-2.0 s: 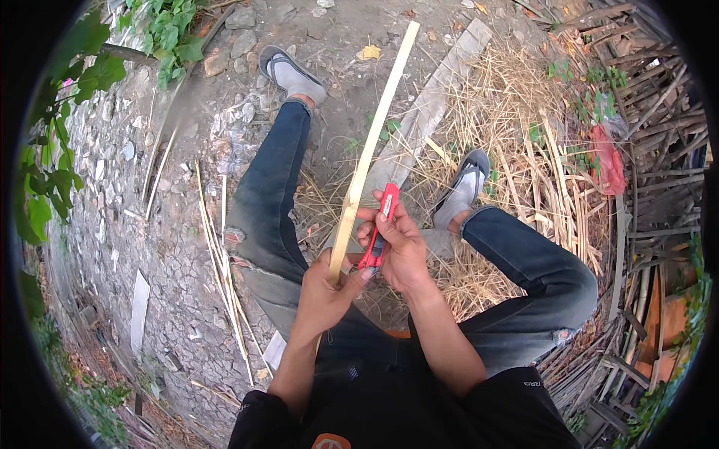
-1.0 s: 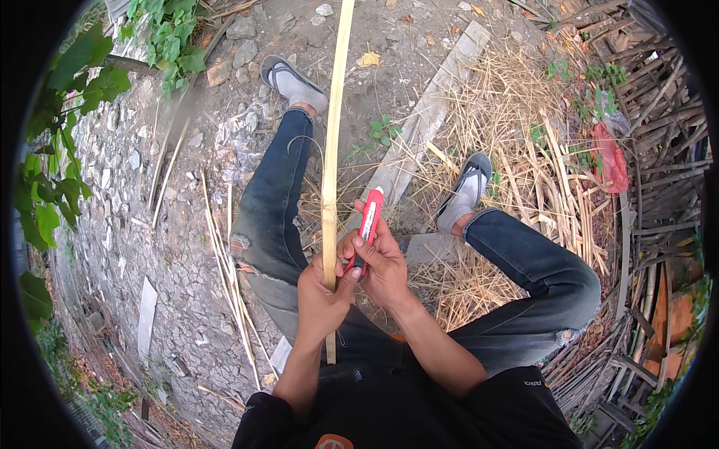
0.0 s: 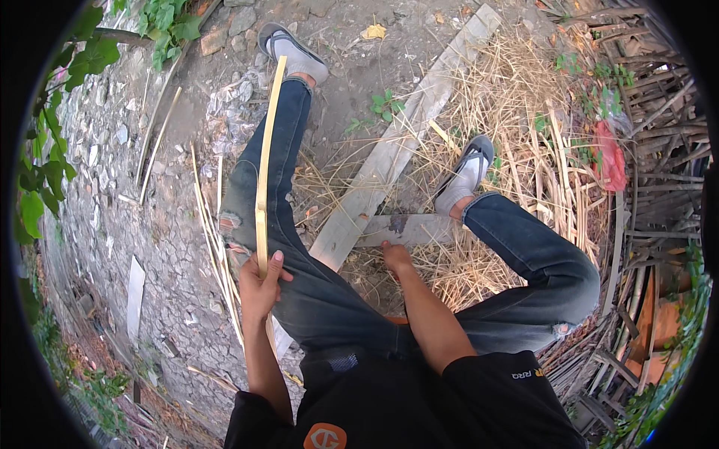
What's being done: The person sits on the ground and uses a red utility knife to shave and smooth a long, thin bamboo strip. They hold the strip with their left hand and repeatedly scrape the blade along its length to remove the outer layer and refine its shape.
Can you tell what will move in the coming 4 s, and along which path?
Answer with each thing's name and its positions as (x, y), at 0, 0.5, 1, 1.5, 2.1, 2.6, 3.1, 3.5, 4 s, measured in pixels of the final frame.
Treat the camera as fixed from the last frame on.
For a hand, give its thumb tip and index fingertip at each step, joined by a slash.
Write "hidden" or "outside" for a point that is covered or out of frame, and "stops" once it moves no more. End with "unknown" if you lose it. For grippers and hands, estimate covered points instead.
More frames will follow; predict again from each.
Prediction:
long thin bamboo strip: (261, 210) (256, 207) (246, 201) (229, 192) (338, 197) (343, 199) (337, 195) (330, 192) (329, 192)
red utility knife: (386, 244) (388, 246) (390, 249) (392, 252) (355, 221) stops
left hand: (279, 251)/(279, 264) (276, 250)/(274, 263) (269, 247)/(264, 259) (257, 235)/(252, 247) (350, 259)/(334, 262) (354, 258)/(338, 266) (349, 257)/(335, 262) (344, 256)/(333, 258) (344, 255)/(336, 258)
right hand: (385, 242)/(389, 251) (382, 246)/(386, 257) (380, 250)/(382, 256) (386, 233)/(382, 248) (360, 206)/(346, 205) (360, 213)/(346, 218) (362, 215)/(348, 214) (345, 238)/(342, 217) (347, 241)/(344, 221)

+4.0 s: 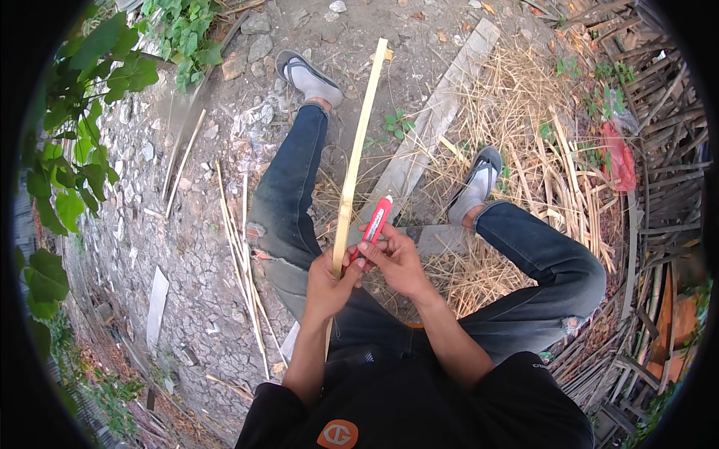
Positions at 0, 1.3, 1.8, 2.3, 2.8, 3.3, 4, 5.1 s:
long thin bamboo strip: (346, 202) (277, 210) (257, 204) (263, 201) (274, 202) (277, 211) (277, 208) (329, 181)
red utility knife: (372, 230) (398, 259) (401, 249) (404, 237) (408, 222) (417, 252) (399, 258) (410, 253)
left hand: (360, 258)/(353, 261) (300, 250)/(289, 261) (286, 251)/(277, 258) (287, 246)/(279, 254) (302, 251)/(290, 258) (305, 249)/(293, 254) (304, 251)/(292, 256) (369, 259)/(349, 260)
right hand: (363, 245)/(360, 228) (396, 256)/(399, 264) (388, 263)/(392, 263) (391, 263)/(396, 271) (404, 217)/(400, 228) (403, 253)/(413, 260) (388, 263)/(395, 267) (425, 273)/(413, 234)

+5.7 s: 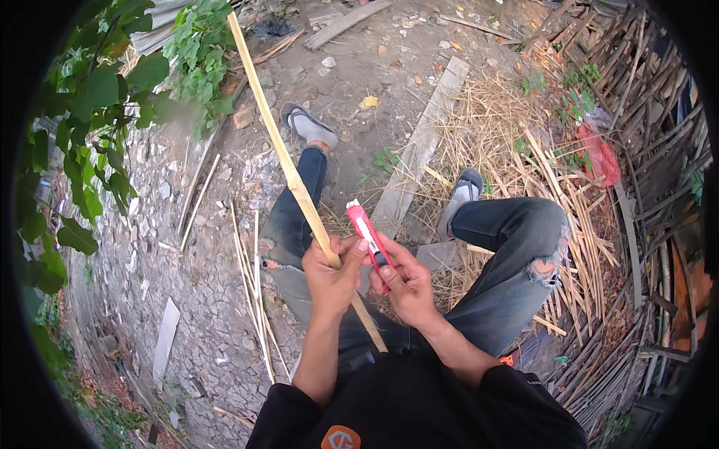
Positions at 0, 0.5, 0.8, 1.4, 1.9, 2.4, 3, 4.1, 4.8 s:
long thin bamboo strip: (295, 185) (296, 188) (298, 181) (330, 174) (330, 177) (321, 171) (323, 246) (394, 249) (408, 171)
red utility knife: (370, 239) (372, 246) (376, 245) (379, 243) (382, 244) (377, 247) (531, 239) (522, 223) (487, 48)
left hand: (363, 240)/(340, 246) (362, 245)/(340, 248) (366, 243)/(343, 245) (394, 253)/(362, 244) (394, 259)/(362, 251) (376, 248)/(352, 244) (303, 288)/(323, 304) (366, 300)/(378, 316) (384, 237)/(386, 205)
right hand: (381, 269)/(379, 232) (396, 256)/(378, 236) (403, 248)/(382, 236) (395, 269)/(389, 232) (394, 273)/(393, 234) (402, 276)/(387, 235) (552, 281)/(538, 214) (530, 245)/(519, 216) (455, 61)/(450, 52)

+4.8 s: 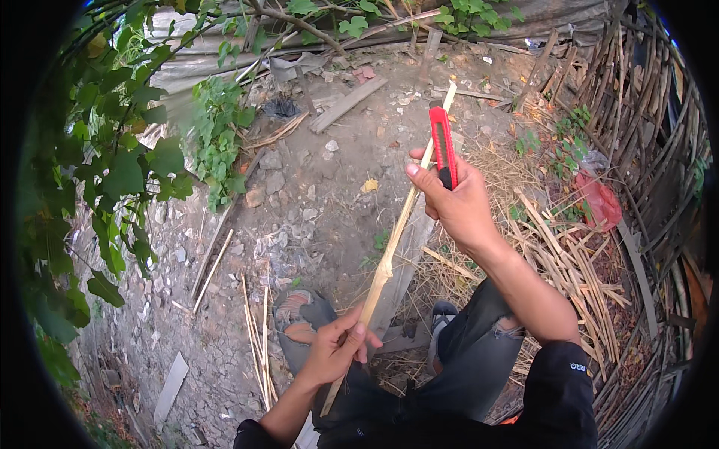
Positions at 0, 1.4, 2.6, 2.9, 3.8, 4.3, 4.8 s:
long thin bamboo strip: (385, 267) (346, 202) (372, 204) (374, 211) (369, 209) (368, 213) (374, 209)
red utility knife: (444, 148) (421, 196) (390, 247) (394, 230) (392, 228) (388, 228) (392, 232)
left hand: (363, 324)/(368, 296) (328, 206)/(376, 203) (360, 246)/(373, 240) (363, 251)/(375, 246) (353, 251)/(370, 246) (347, 251)/(367, 247) (356, 251)/(373, 246)
right hand: (412, 171)/(413, 156) (419, 207)/(412, 199) (383, 250)/(405, 258) (388, 234)/(410, 237) (394, 238)/(399, 231) (406, 237)/(392, 218) (392, 235)/(393, 238)

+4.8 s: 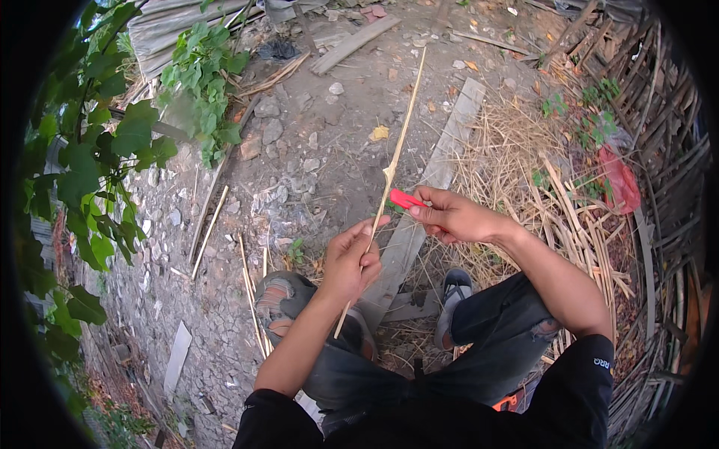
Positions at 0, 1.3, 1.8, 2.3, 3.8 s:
long thin bamboo strip: (390, 173) (386, 174) (390, 178) (394, 184) (400, 149)
red utility knife: (411, 203) (402, 225) (411, 200) (415, 208) (444, 193)
left hand: (367, 227)/(387, 219) (366, 234)/(385, 221) (362, 240)/(388, 226) (362, 241)/(385, 229) (328, 237)/(358, 215)
right hand: (412, 208)/(412, 209) (394, 232)/(414, 228) (402, 206)/(423, 205) (404, 214)/(422, 213) (435, 213)/(448, 210)

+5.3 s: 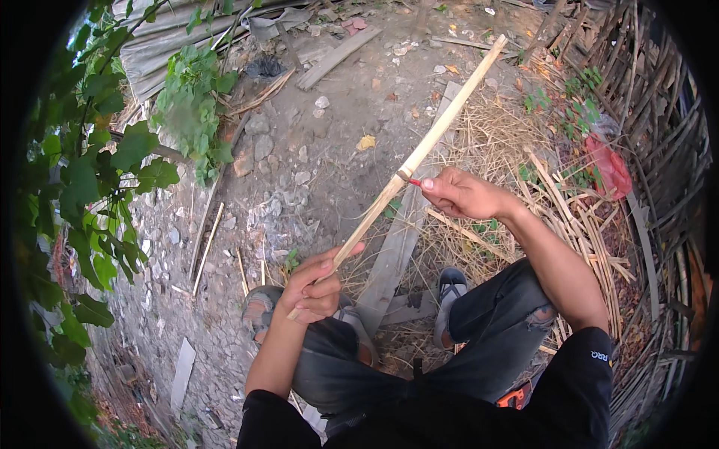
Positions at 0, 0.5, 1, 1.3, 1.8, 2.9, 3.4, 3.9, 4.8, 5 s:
long thin bamboo strip: (402, 175) (386, 170) (412, 200) (418, 194) (419, 180) (354, 162) (377, 160) (384, 161) (404, 165) (389, 159)
red utility knife: (422, 185) (407, 198) (409, 209) (410, 205) (419, 165) (405, 191) (407, 187) (398, 207) (462, 116) (444, 147)
left hand: (328, 264)/(359, 244) (359, 247)/(371, 227) (366, 265)/(380, 246) (370, 266)/(384, 247) (387, 269)/(390, 243) (390, 255)/(368, 227) (404, 260)/(380, 222) (366, 246)/(374, 225) (361, 264)/(380, 241) (357, 250)/(371, 229)
right hand: (423, 187)/(458, 208) (394, 217)/(394, 184) (415, 215)/(401, 210) (413, 213)/(403, 207) (398, 188)/(403, 193) (371, 215)/(373, 190) (377, 209)/(387, 186) (390, 213)/(407, 210) (454, 117)/(462, 147) (432, 149)/(448, 161)

